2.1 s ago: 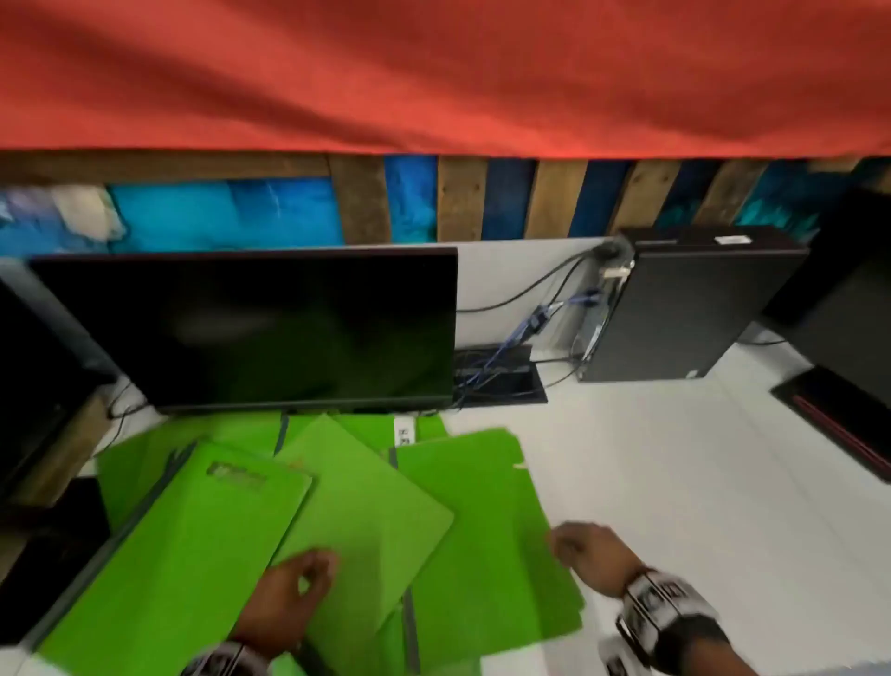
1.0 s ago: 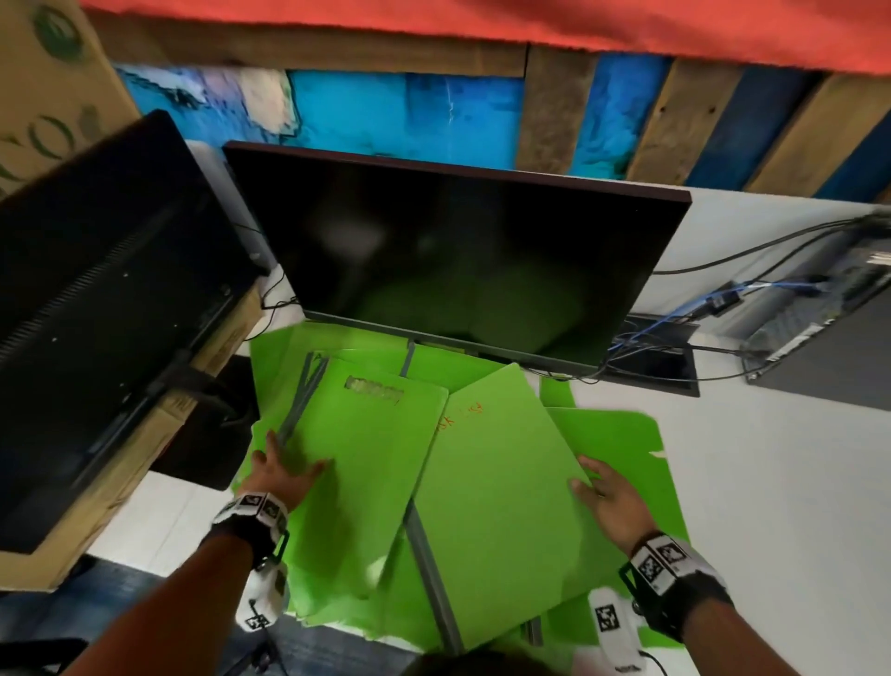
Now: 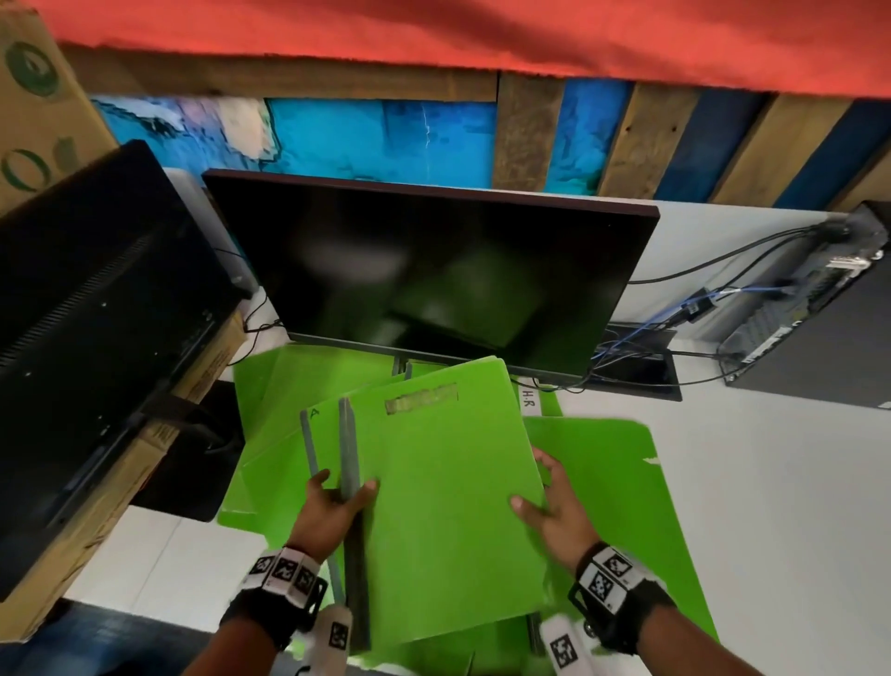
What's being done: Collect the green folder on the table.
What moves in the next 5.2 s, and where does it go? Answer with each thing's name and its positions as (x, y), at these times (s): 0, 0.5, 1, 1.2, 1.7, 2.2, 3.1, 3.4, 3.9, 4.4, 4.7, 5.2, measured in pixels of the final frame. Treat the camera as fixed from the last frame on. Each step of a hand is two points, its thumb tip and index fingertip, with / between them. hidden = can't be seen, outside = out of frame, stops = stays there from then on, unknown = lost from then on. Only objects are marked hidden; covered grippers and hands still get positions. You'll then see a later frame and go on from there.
stack of green folders: (443, 505) (417, 509) (420, 501) (419, 494) (411, 473) (434, 512) (348, 524) (332, 525) (313, 529) (331, 525) (333, 525) (334, 546)
green folder with torn edge: (626, 509) (602, 526) (602, 523) (610, 510) (506, 488) (433, 505) (346, 518) (326, 518) (302, 524) (322, 520) (316, 524) hidden
plain green folder: hidden hidden hidden hidden (653, 504) (612, 535) (566, 540) (493, 473) (466, 472) (550, 511) (453, 526) (337, 546)
green folder marked A: (323, 439) (323, 439) (323, 439) (323, 439) (323, 439) (323, 439) (323, 439) (323, 439) (323, 439) (323, 439) (323, 439) (371, 432)
left hand: (376, 481)/(341, 477) (350, 497)/(340, 492) (356, 478)/(340, 477) (355, 475)/(345, 464) (409, 462)/(408, 443) (382, 481)/(371, 466) (283, 502)/(278, 502) (273, 501)/(270, 499) (251, 510)/(243, 511) (268, 500)/(262, 484) (321, 497)/(316, 483) (289, 526)/(278, 503)
right hand: (510, 502)/(530, 451) (623, 501)/(665, 494) (629, 511)/(668, 496) (657, 492)/(664, 462) (553, 472)/(585, 445) (571, 476)/(592, 454) (579, 497)/(630, 497) (534, 456)/(572, 449) (507, 453)/(538, 441) (605, 498)/(604, 478) (493, 499)/(514, 468) (438, 457)/(452, 438)

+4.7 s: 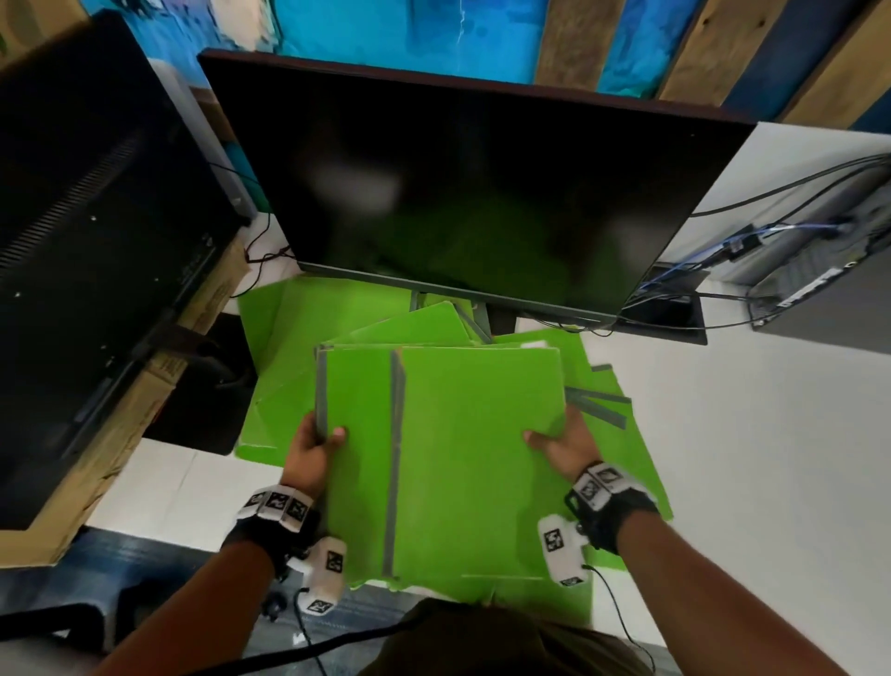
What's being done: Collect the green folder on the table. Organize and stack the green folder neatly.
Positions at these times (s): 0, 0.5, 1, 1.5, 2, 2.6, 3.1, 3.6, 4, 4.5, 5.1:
stack of green folders: (362, 460) (370, 481) (317, 504) (339, 492) (365, 489) (343, 480) (359, 466) (347, 469) (372, 465) (366, 475) (342, 474)
plain green folder: (480, 463) (366, 480) (314, 503) (336, 493) (365, 492) (345, 483) (360, 470) (346, 473) (370, 469) (367, 475) (339, 439)
green folder marked A: (418, 329) (452, 368) (452, 404) (497, 423) (628, 425) (535, 489) (535, 459) (489, 495) (633, 424) (611, 349) (506, 352)
left hand: (342, 433)/(336, 419) (312, 460)/(298, 438) (255, 485)/(236, 472) (276, 469)/(256, 455) (304, 459)/(288, 440) (297, 453)/(281, 437) (327, 430)/(310, 420) (329, 441)/(313, 430) (310, 429)/(293, 409) (311, 429)/(298, 416) (341, 440)/(333, 423)
right hand: (519, 437)/(539, 408) (462, 396)/(475, 377) (476, 409)/(517, 362) (520, 435)/(555, 405) (664, 434)/(695, 415) (580, 467)/(595, 468) (571, 452)/(581, 440) (531, 483)/(542, 471) (688, 405)/(698, 391) (671, 297)/(662, 279) (535, 334)/(534, 296)

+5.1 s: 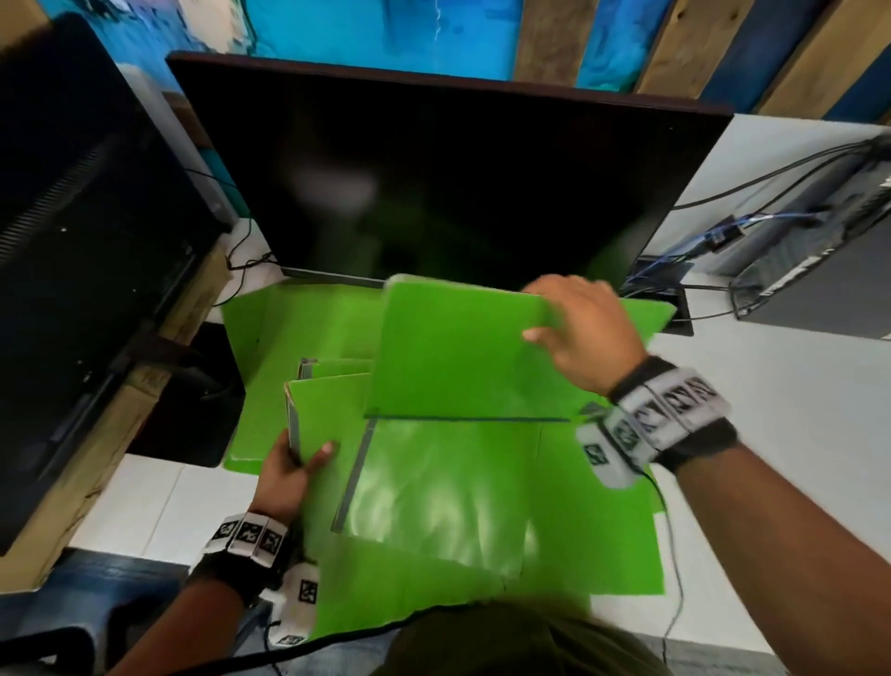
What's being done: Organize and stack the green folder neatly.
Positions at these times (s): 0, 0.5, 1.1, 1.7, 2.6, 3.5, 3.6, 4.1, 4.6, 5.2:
stack of green folders: (334, 481) (337, 460) (387, 495) (415, 479) (331, 450) (253, 439) (273, 431) (347, 457) (371, 458) (391, 459)
plain green folder: (329, 446) (333, 419) hidden hidden hidden hidden hidden hidden hidden hidden
green folder marked A: (494, 351) (560, 322) (444, 438) (419, 479) (331, 450) (253, 439) (273, 431) (347, 457) (371, 458) (391, 459)
glossy green folder: (592, 523) (592, 523) (592, 523) (592, 523) (543, 505) (495, 442) (479, 455) (502, 488) (592, 462) (675, 482)
left hand: (332, 446)/(323, 429) (348, 433)/(321, 437) (352, 426)/(316, 388) (359, 432)/(341, 399) (277, 428)/(272, 415) (185, 420)/(160, 451) (206, 414)/(178, 444) (291, 431)/(283, 420) (317, 426)/(309, 423) (341, 420)/(334, 405)
right hand: (523, 331)/(520, 294) (629, 345)/(649, 319) (493, 437)/(525, 426) (485, 432)/(498, 399) (602, 466)/(663, 455) (548, 426)/(559, 436) (513, 434)/(559, 441) (510, 456)/(557, 422) (661, 426)/(661, 420) (780, 404)/(782, 417)

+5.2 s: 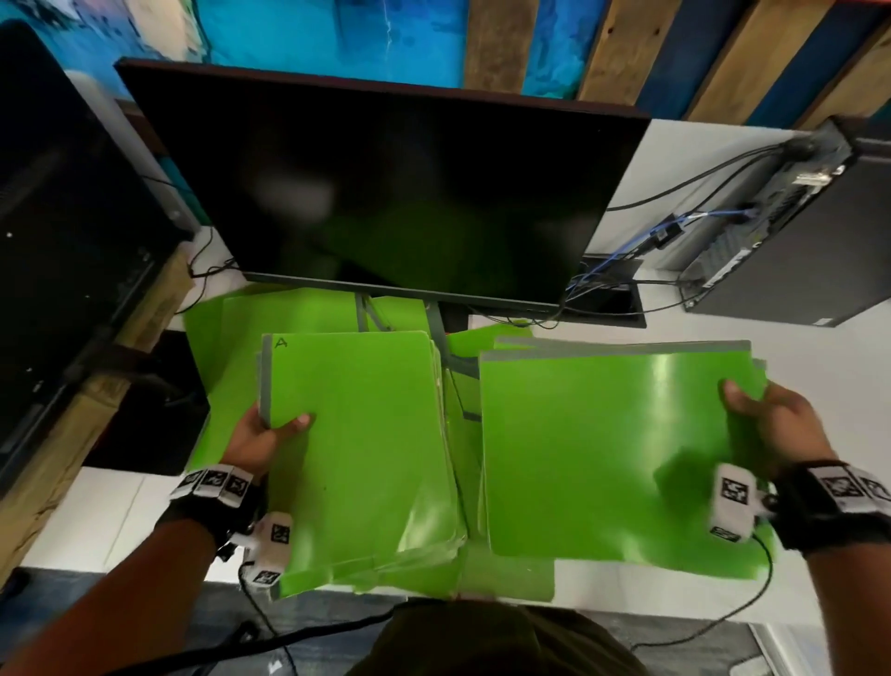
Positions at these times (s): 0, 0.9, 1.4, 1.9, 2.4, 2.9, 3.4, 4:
stack of green folders: (359, 457) (392, 479) (393, 475) (365, 467) (364, 468) (380, 468) (325, 482) (388, 477)
green folder marked A: (359, 457) (344, 390) (336, 353) (303, 346) (300, 346) (327, 337) hidden hidden
glossy green folder: (620, 457) (397, 470) (392, 473) (364, 466) (364, 467) (380, 468) (309, 392) hidden
green folder with wide grey spine: hidden (523, 418) (523, 418) (515, 455) (553, 425) (647, 365) (417, 450) (392, 473)
left hand: (307, 421)/(300, 406) (359, 443)/(339, 404) (348, 440)/(329, 411) (314, 432)/(302, 408) (311, 435)/(297, 411) (330, 424)/(316, 394) (338, 426)/(323, 398) (347, 451)/(312, 407)
right hand: (714, 383)/(715, 394) (339, 376)/(336, 341) (460, 403)/(471, 376) (537, 421)/(572, 422) (615, 367)/(628, 349) (773, 298)/(779, 255) (427, 354)/(414, 311) (360, 369)/(344, 328)

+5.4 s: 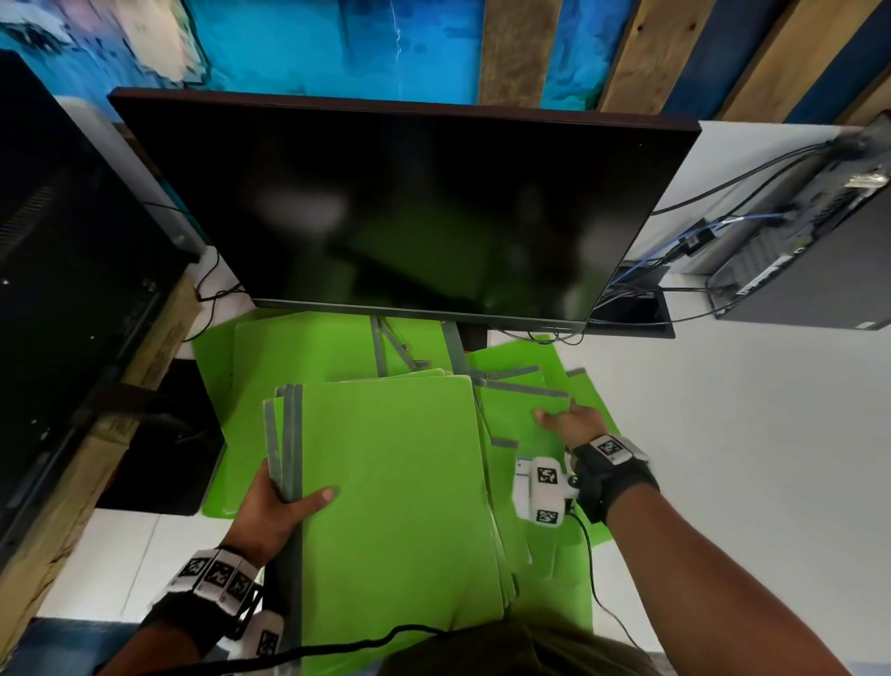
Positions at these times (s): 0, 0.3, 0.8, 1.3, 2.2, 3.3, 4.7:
stack of green folders: (393, 509) (395, 515) (410, 509) (376, 581) (385, 513) (402, 509) (397, 507)
green folder with wide grey spine: (397, 509) (398, 516) (416, 512) (405, 621) hidden hidden hidden
green folder with blue I.T label: (526, 453) (558, 455) (687, 397) (468, 452) (397, 505) (411, 507) (407, 505)
green folder with black I.T label: hidden hidden hidden hidden (543, 486) (624, 494) (608, 528)
left hand: (335, 493)/(299, 463) (337, 491)/(301, 462) (358, 476)/(328, 441) (366, 473)/(347, 427) (327, 500)/(291, 458) (337, 494)/(310, 460) (346, 493)/(316, 479)
right hand: (538, 410)/(557, 421) (620, 397)/(625, 401) (841, 295)/(830, 280) (431, 348)/(422, 318) (562, 443)/(610, 442) (721, 467)/(742, 471) (687, 491)/(703, 487)

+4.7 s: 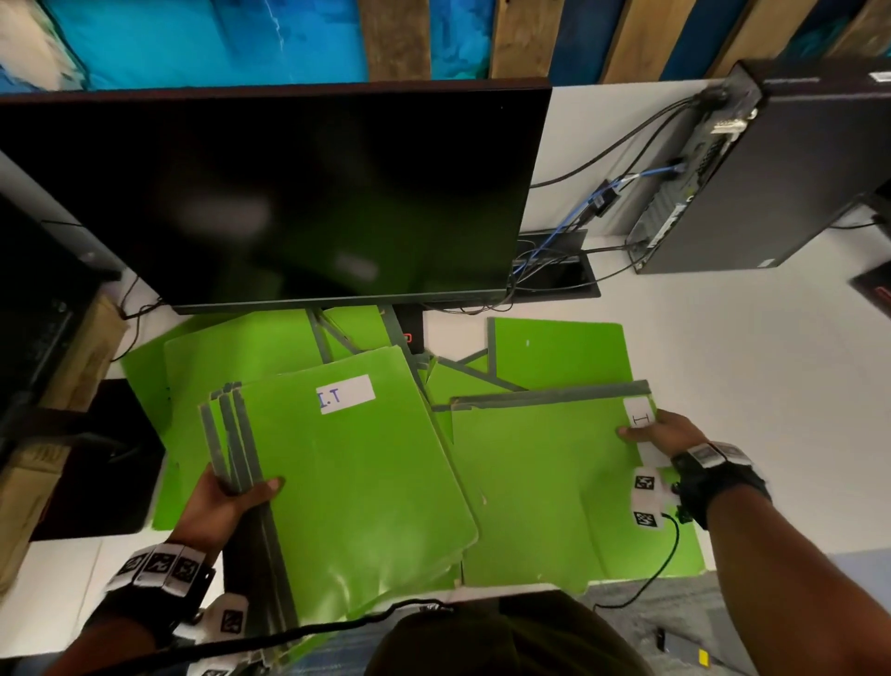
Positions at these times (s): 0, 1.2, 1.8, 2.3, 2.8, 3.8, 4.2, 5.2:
stack of green folders: (345, 491) (353, 493) (388, 547) (405, 488) (399, 480) (292, 491) (294, 488) (283, 491)
green folder with blue I.T label: (355, 488) (360, 487) (412, 558) hidden hidden hidden hidden hidden
green folder with black I.T label: (554, 481) (622, 365) (405, 395) (423, 481) (409, 479) (299, 490) (298, 488) (286, 491)
bright green folder: (560, 355) (560, 355) (560, 355) (560, 355) (560, 355) (513, 421) (507, 428) (449, 438)
left hand: (288, 484)/(260, 476) (285, 490)/(258, 475) (320, 477)/(304, 435) (319, 485)/(304, 442) (341, 450)/(317, 428) (229, 483)/(216, 458) (231, 482)/(217, 456) (225, 481)/(211, 465)
right hand: (618, 434)/(635, 429) (683, 328)/(716, 295) (424, 328)/(426, 285) (394, 392)/(428, 321) (456, 411)/(482, 388) (561, 437)/(601, 411) (551, 416)/(581, 427) (508, 436)/(518, 441)

